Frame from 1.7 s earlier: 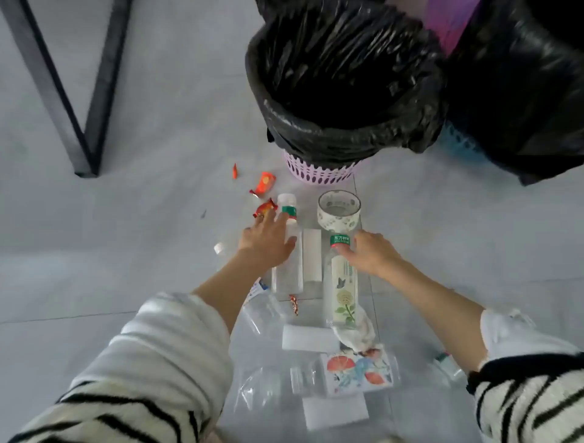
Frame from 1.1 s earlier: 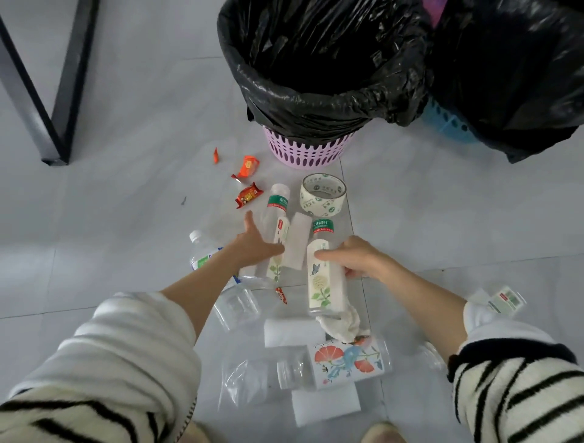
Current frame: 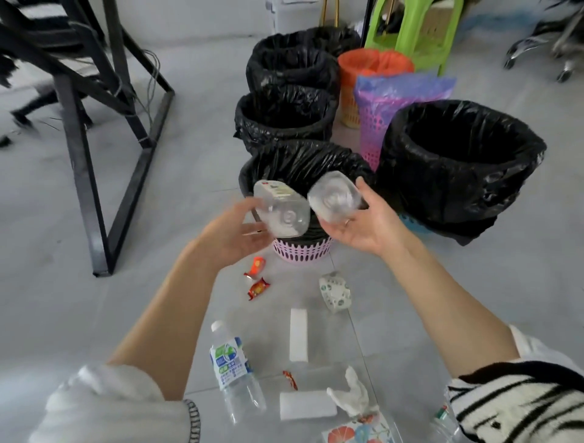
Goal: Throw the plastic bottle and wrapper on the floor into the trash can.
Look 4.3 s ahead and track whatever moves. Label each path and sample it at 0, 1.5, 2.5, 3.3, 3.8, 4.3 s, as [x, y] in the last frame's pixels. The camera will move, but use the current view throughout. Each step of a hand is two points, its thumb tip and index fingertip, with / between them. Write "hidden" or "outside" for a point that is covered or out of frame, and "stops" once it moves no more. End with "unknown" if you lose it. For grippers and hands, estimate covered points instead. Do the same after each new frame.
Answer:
clear tea bottle with flower label: [334, 196] [301, 193] [301, 193] [301, 193] hidden hidden
white foam block: [298, 335] [300, 313] [302, 192] [314, 190] stops
red candy wrapper: [258, 289] [258, 289] [258, 289] [258, 289] [247, 282] [234, 261]
clear bottle with blue-green label: [235, 370] [235, 370] [235, 370] [235, 370] [217, 353] [162, 341]
left hand: [268, 204]/[269, 208] [296, 318]/[298, 295] [285, 220]/[291, 189] [229, 331]/[208, 323] [226, 318]/[203, 305] [198, 318]/[183, 298]
right hand: [352, 177]/[322, 205] [341, 289]/[355, 277] [342, 210]/[344, 206] [253, 302]/[243, 268] [254, 279]/[253, 273] [232, 260]/[240, 255]

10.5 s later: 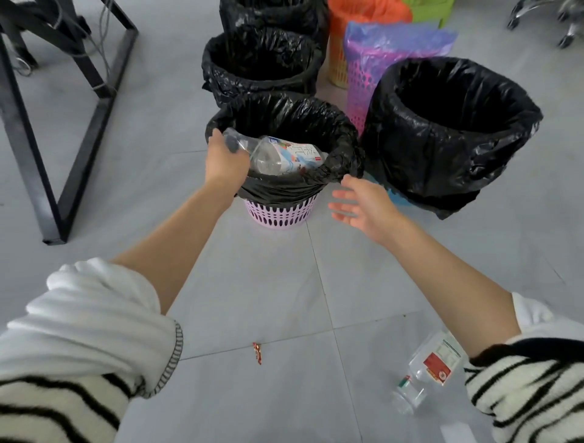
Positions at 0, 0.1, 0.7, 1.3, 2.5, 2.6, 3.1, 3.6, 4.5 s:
white foam block: outside outside outside [312, 432] [262, 130] [256, 131] stops
clear bottle with red and white label: [430, 368] [430, 368] [437, 368] [370, 351] [291, 129] stops
white foam block: [458, 433] [458, 433] [458, 433] [458, 433] [458, 433] [458, 433] [458, 433] [458, 433] [400, 369]
twisted red-gold candy wrapper: [257, 353] [257, 353] [257, 353] [257, 353] [257, 353] [257, 353] hidden hidden [303, 332]
left hand: [236, 156]/[227, 134] [237, 166]/[237, 148] [341, 423]/[342, 391] [297, 442]/[314, 406] [247, 130]/[247, 121] [251, 154]/[259, 147] [270, 343]/[273, 311] [293, 367]/[296, 341] [294, 332]/[303, 330]
right hand: [340, 178]/[338, 184] [340, 196]/[336, 199] [420, 343]/[458, 342] [364, 372]/[378, 327] [341, 129]/[327, 138] [344, 158]/[330, 166] [380, 356]/[377, 357] [469, 442]/[498, 419] [383, 352]/[403, 322]

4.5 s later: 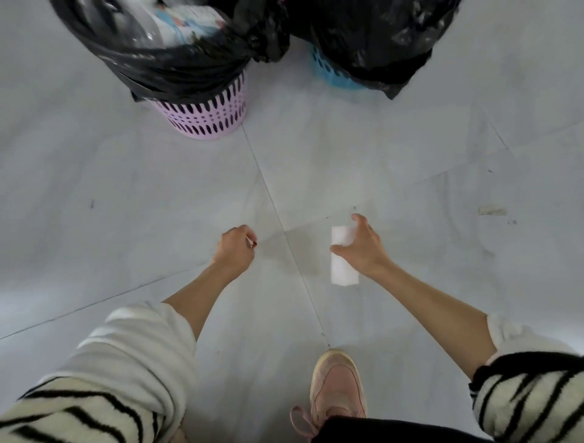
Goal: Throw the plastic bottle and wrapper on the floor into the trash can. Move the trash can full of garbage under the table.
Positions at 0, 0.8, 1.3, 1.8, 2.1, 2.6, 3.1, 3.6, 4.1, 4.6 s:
white foam block: [344, 255] outside [189, 303] stops
lilac trash can with black liner: [178, 55] [178, 55] [178, 55] [178, 55] [176, 57] [154, 47] hidden hidden hidden hidden
blue trash can with black liner: [379, 41] [379, 41] [379, 41] [379, 41] outside outside hidden hidden hidden outside
left hand: [243, 243]/[253, 241] outside outside [216, 38]/[212, 81] [208, 51]/[213, 75] outside/[170, 26] unknown
right hand: [332, 245]/[352, 214] outside outside outside/[364, 12] outside/[359, 8] outside unknown

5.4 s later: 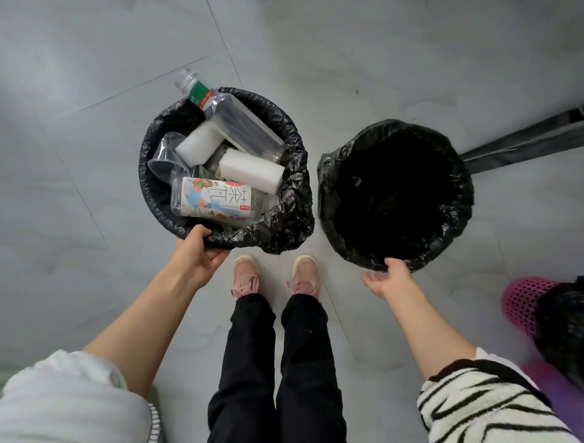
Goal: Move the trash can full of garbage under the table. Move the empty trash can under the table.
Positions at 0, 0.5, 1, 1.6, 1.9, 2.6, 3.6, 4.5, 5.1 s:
lilac trash can with black liner: [227, 170] [41, 140] outside outside outside outside outside stops
blue trash can with black liner: [397, 195] [376, 191] stops
left hand: [212, 234]/[212, 226] outside outside outside outside outside outside unknown
right hand: [382, 259]/[377, 267] [268, 111]/[276, 130] outside outside outside outside outside unknown

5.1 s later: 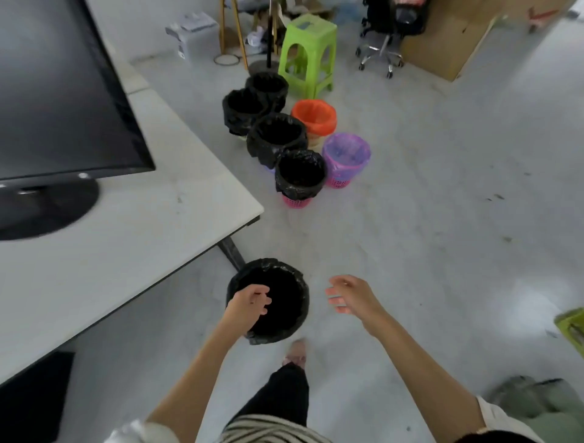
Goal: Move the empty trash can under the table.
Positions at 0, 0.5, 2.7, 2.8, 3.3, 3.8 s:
pink trash can with black liner: [300, 176] [300, 176] [315, 166] [320, 167] [364, 231] [427, 409]
pink trash can with purple liner: [345, 158] [345, 158] [348, 134] [346, 131] [333, 162] [324, 289]
left hand: [262, 295]/[268, 291] [316, 197]/[327, 197] [329, 181]/[326, 189] [340, 181]/[336, 190] [401, 239]/[398, 247] [457, 375]/[453, 379]
right hand: [331, 281]/[326, 282] [374, 191]/[370, 197] [367, 137]/[363, 141] [368, 129]/[365, 134] [368, 153]/[363, 152] [356, 265]/[353, 267]

